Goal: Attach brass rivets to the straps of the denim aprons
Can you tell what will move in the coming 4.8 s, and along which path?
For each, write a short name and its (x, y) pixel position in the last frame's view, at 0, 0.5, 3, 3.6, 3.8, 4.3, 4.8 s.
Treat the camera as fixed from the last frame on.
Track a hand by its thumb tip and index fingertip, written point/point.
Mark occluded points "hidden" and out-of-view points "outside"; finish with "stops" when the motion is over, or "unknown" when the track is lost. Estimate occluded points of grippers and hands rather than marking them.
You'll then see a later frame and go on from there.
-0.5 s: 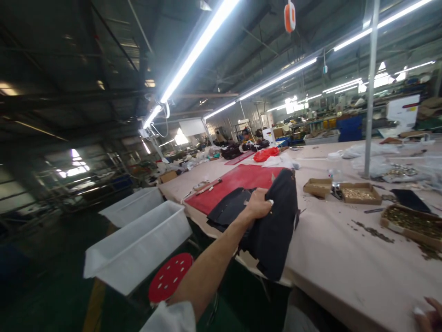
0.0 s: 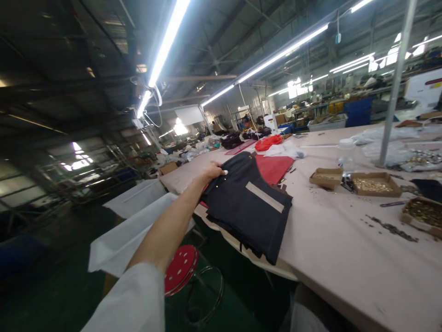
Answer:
dark denim apron: (249, 205) (241, 194) stops
dark denim apron: hidden hidden hidden outside outside (377, 295) (371, 286)
left hand: (230, 174)/(228, 172) (256, 174)/(253, 170) unknown

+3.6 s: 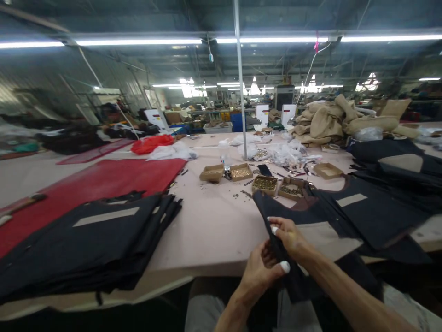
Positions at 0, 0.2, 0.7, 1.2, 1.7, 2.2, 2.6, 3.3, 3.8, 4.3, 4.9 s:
dark denim apron: (318, 244) (290, 254) (239, 262) (238, 258) (240, 255) stops
left hand: (283, 259)/(280, 240) (254, 259)/(252, 253) (183, 261)/(185, 255) (240, 209)/(243, 208) (244, 208)/(247, 206) (253, 210)/(256, 207) (257, 213)/(259, 210) (257, 213)/(258, 210) (258, 212)/(256, 208) (260, 214)/(256, 207) (247, 205)/(249, 203)
right hand: (270, 225)/(267, 218) (237, 235)/(235, 229) (271, 239)/(267, 227) stops

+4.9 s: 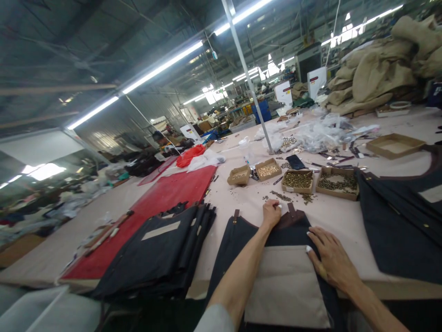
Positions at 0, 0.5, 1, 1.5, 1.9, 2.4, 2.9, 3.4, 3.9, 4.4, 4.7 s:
dark denim apron: (276, 272) (278, 271) (279, 272) (279, 271) (279, 270) (273, 268) (260, 294) outside (260, 285) (266, 276) (266, 269)
left hand: (278, 208)/(280, 205) (279, 208)/(282, 201) (292, 217)/(296, 213) (294, 216)/(291, 212) (296, 217)/(288, 211) (292, 216)/(284, 215) (311, 289)/(295, 259) (155, 308)/(168, 258) (211, 259)/(212, 250) (269, 209)/(273, 207) (274, 202)/(278, 199)
right hand: (312, 250)/(307, 234) (312, 249)/(307, 234) (313, 249)/(307, 234) (313, 249)/(307, 234) (313, 248)/(307, 232) (316, 247)/(312, 232) (289, 257)/(289, 235) (284, 250)/(277, 255) (307, 254)/(303, 235) (308, 254)/(300, 239) (308, 252)/(299, 237)

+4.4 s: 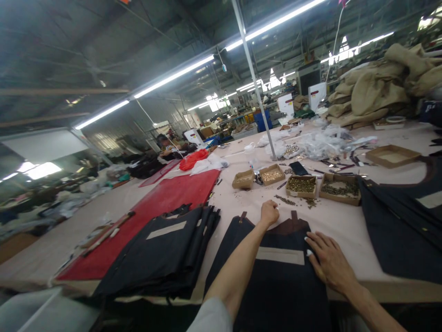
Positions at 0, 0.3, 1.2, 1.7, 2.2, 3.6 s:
left hand: (275, 210)/(279, 209) (280, 205)/(283, 202) (292, 223)/(295, 219) (298, 223)/(292, 218) (297, 226)/(289, 217) (292, 218)/(294, 216)

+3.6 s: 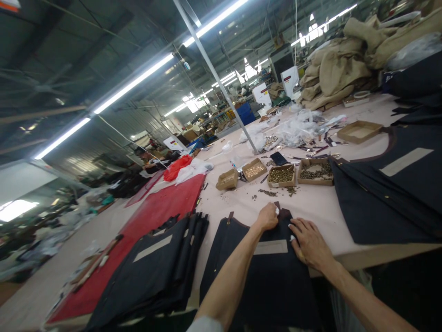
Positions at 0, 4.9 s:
dark denim apron: (262, 269) (152, 270)
dark denim apron: (395, 186) (426, 166)
right hand: (297, 239)/(289, 226) outside

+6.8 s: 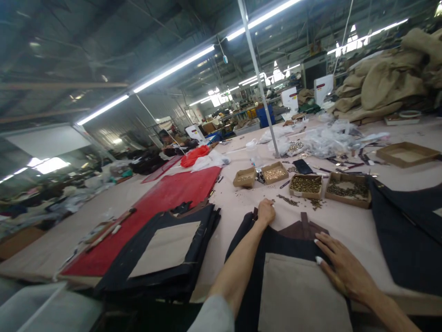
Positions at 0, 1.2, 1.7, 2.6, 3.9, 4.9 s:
dark denim apron: (290, 281) (291, 286) (292, 283) (293, 282) (294, 285) (296, 289)
left hand: (272, 208)/(275, 206) (302, 227)/(306, 222) (304, 226)/(299, 221) (304, 210)/(302, 211) (304, 227)/(309, 223) (310, 230)/(300, 220)
right hand: (322, 262)/(314, 243) (325, 257)/(316, 237) stops

